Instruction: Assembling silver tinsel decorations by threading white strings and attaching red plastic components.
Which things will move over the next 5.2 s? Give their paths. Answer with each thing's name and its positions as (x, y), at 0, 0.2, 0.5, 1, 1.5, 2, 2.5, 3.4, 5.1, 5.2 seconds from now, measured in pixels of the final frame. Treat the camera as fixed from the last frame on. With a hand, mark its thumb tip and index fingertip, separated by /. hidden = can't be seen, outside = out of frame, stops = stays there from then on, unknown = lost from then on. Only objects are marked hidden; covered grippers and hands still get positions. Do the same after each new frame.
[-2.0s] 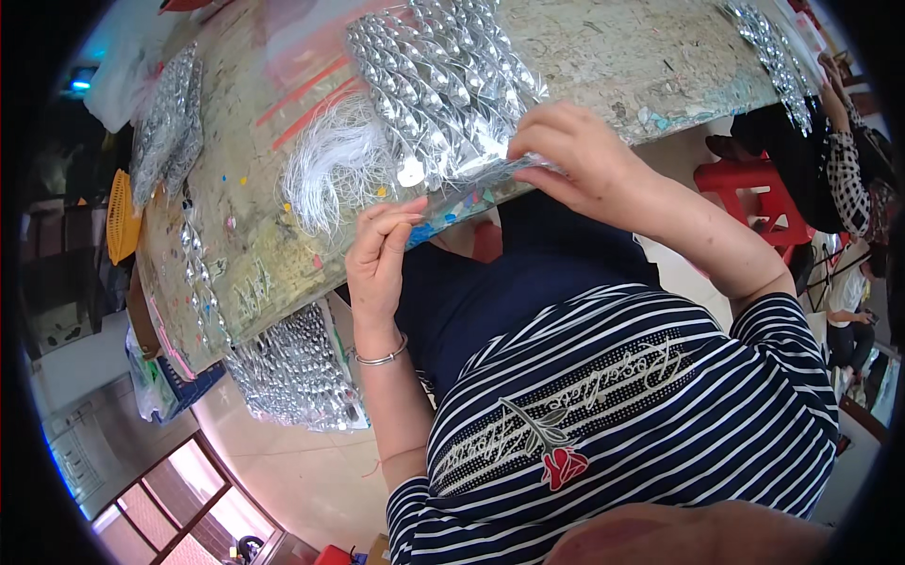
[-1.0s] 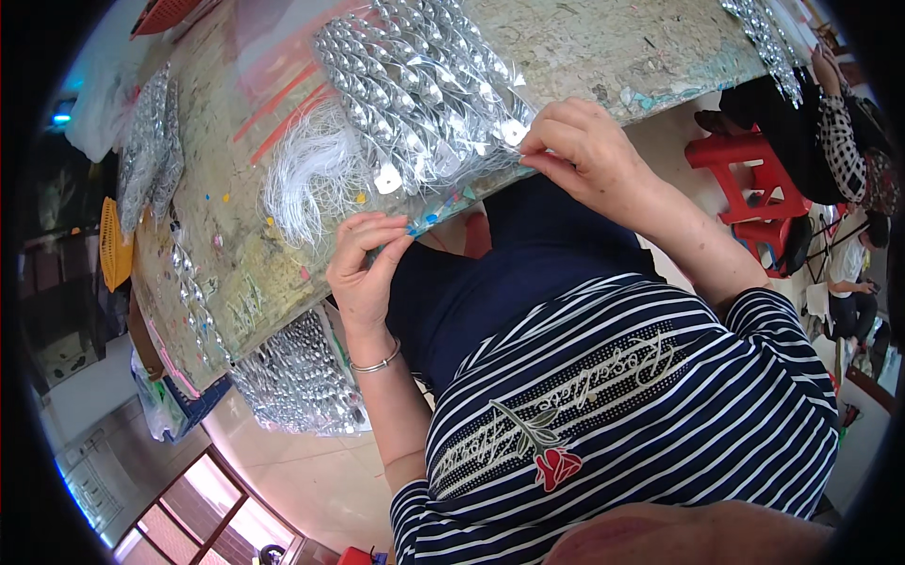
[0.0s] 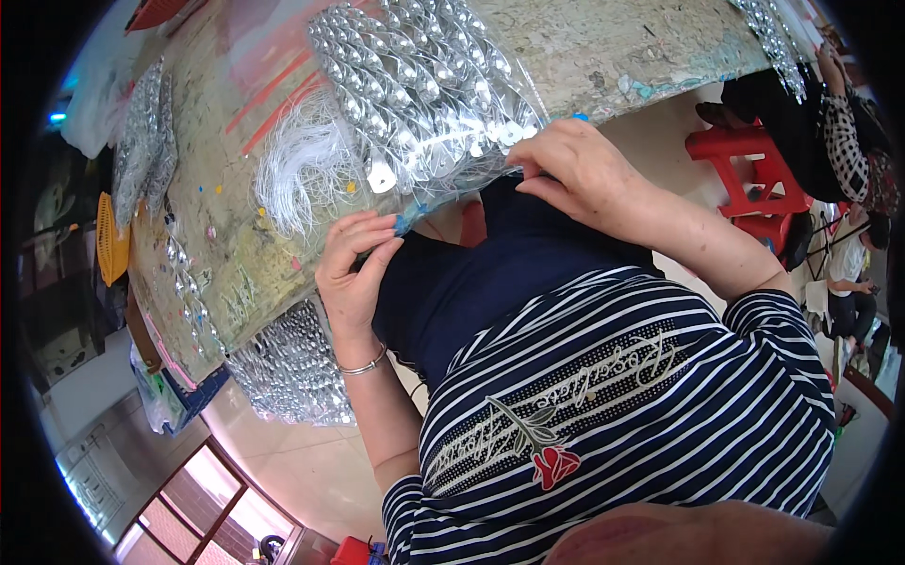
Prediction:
clear plastic bag of silver spiral ornaments: (421, 96) (422, 97) (420, 98) (423, 102) (425, 97) (428, 99) (431, 110) (412, 111) (428, 115) (428, 116)
left hand: (397, 243)/(390, 235) (393, 247)/(388, 235) (392, 248)/(389, 234) (344, 249)/(337, 228) (478, 166)/(451, 112) (480, 159)/(450, 108) (391, 246)/(373, 236) (433, 246)/(417, 235) (450, 229)/(435, 228) (449, 228)/(436, 228)
right hand: (530, 185)/(526, 164) (527, 188)/(516, 166) (514, 177)/(510, 160) (523, 191)/(510, 182) (528, 203)/(505, 191) (531, 202)/(512, 188) (561, 195)/(561, 153) (471, 153)/(455, 129) (363, 174)/(346, 151) (363, 174)/(346, 151)

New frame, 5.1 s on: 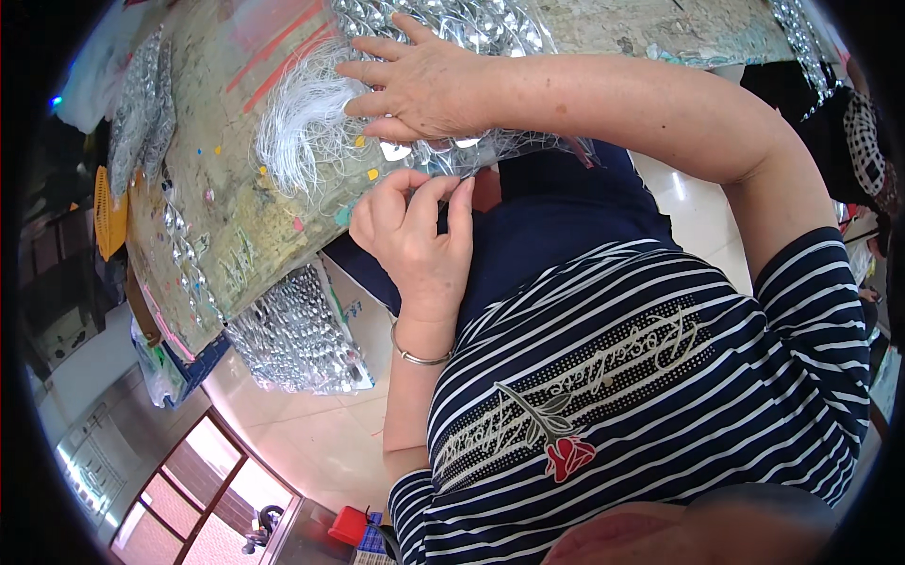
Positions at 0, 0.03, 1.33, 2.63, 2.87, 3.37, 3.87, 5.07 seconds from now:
left hand: (466, 188)/(450, 186) (466, 187)/(451, 185) (488, 193)/(480, 190) (506, 206)/(510, 197) (499, 199)/(490, 188) (521, 182)/(509, 173) (525, 206)/(528, 199) (379, 273)/(369, 262)

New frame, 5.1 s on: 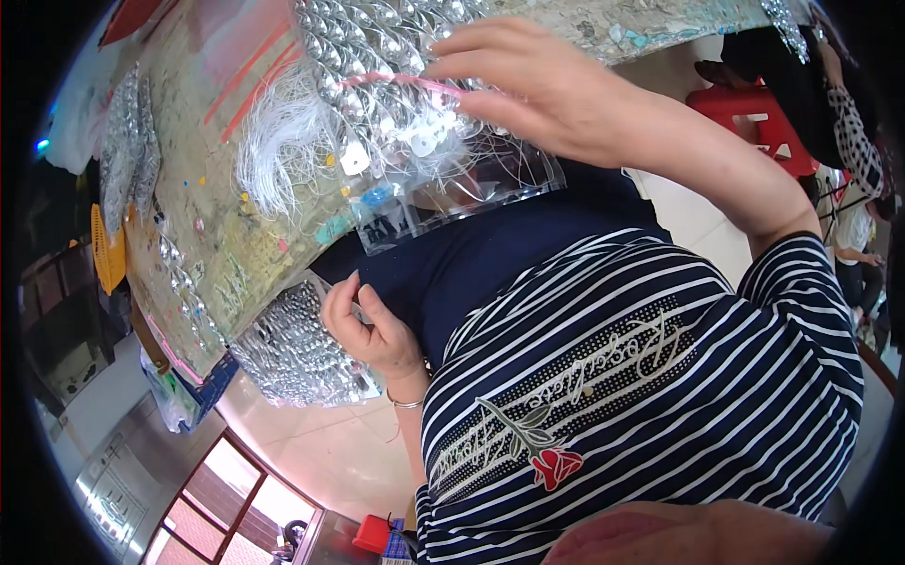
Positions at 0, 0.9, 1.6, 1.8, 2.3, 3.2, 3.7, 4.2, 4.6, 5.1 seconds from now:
left hand: (361, 287)/(351, 277) (463, 251)/(461, 233) (453, 251)/(454, 235) (453, 251)/(454, 235) unknown
right hand: (470, 108)/(435, 74) (536, 209)/(510, 182) (577, 163)/(560, 139) (547, 149)/(530, 120) (514, 122)/(485, 88) (549, 143)/(513, 107) (553, 127)/(515, 95) (553, 131)/(525, 97) stops

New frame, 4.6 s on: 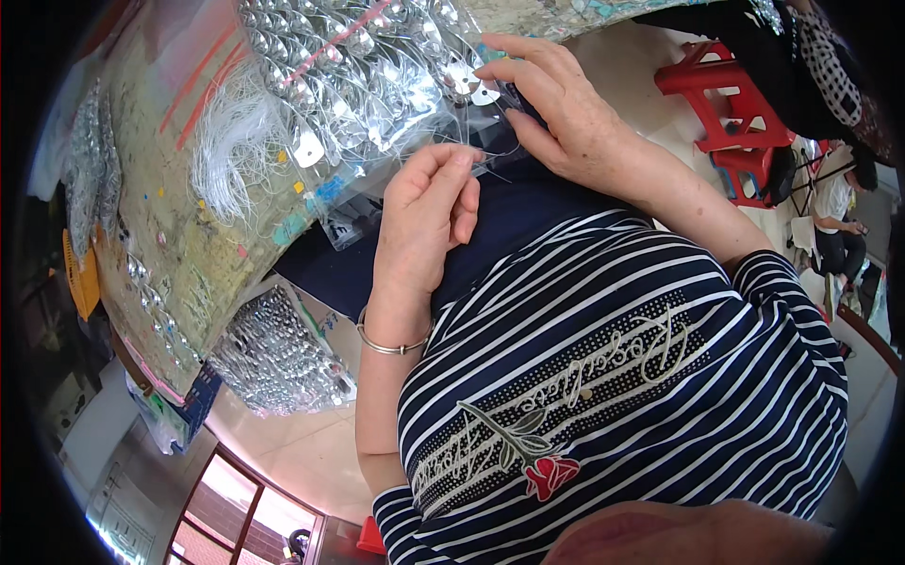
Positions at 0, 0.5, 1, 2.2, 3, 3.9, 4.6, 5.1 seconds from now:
left hand: (461, 153)/(481, 157) (451, 155)/(468, 159) (436, 151)/(455, 152) (434, 154)/(409, 119) (431, 159)/(416, 125) (441, 161)/(429, 144) (467, 136)/(441, 141) (443, 133)/(433, 139)
right hand: (520, 108)/(488, 72) (517, 109)/(489, 75) (521, 116)/(494, 75) (516, 133)/(490, 75) (525, 141)/(498, 70) (548, 152)/(531, 84) (548, 157)/(530, 96) (549, 156)/(531, 98)

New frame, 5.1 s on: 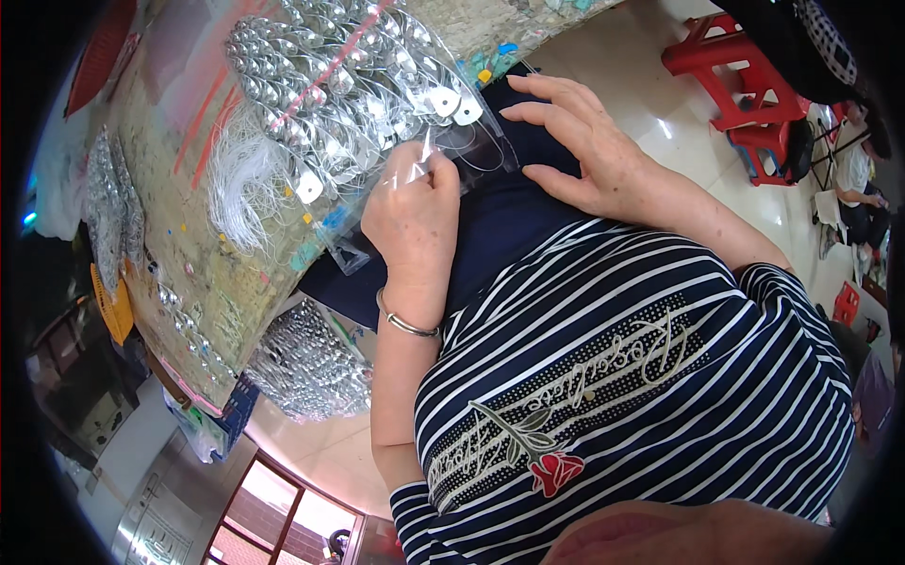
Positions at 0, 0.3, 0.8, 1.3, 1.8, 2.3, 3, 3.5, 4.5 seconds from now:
left hand: (434, 153)/(426, 160) (449, 145)/(437, 146) (417, 152)/(412, 155) (391, 171)/(387, 172) (430, 175)/(415, 176) (449, 169)/(440, 166) (441, 159)/(438, 165) (421, 161)/(418, 165) (390, 195)/(380, 180)
right hand: (540, 164)/(511, 111) (539, 163)/(512, 118) (540, 161)/(516, 126) (538, 164)/(514, 133) (530, 182)/(507, 141) (509, 171)/(480, 153) (513, 162)/(484, 164) (508, 161)/(489, 173) (514, 163)/(494, 165)

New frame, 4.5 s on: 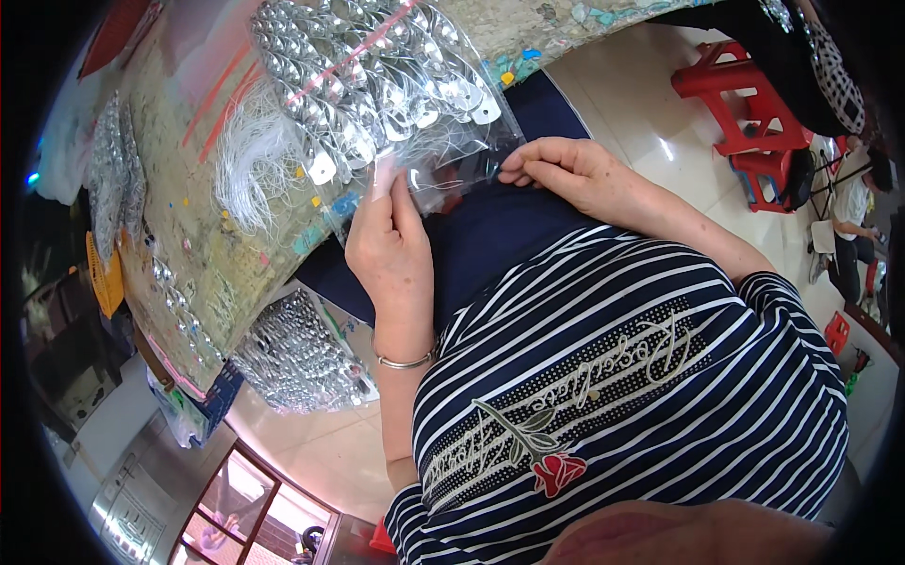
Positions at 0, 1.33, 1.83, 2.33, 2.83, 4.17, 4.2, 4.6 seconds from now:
clear plastic bag of silver spiral ornaments: (379, 88) (374, 88) (384, 79) (362, 61) (379, 71) (375, 83) stops
left hand: (401, 186)/(393, 170) (434, 220)/(428, 217) (454, 193)/(430, 176) (457, 172)/(435, 162) (411, 240)/(402, 234) (352, 224)/(348, 208) (352, 224)/(347, 209) (346, 224)/(338, 214)
right hand: (527, 166)/(506, 167) (531, 168)/(509, 169) (543, 159)/(523, 157) (549, 140)/(527, 138) (544, 166)/(523, 160) (531, 133)/(501, 133) (531, 135)/(502, 133) (517, 129)/(513, 122)

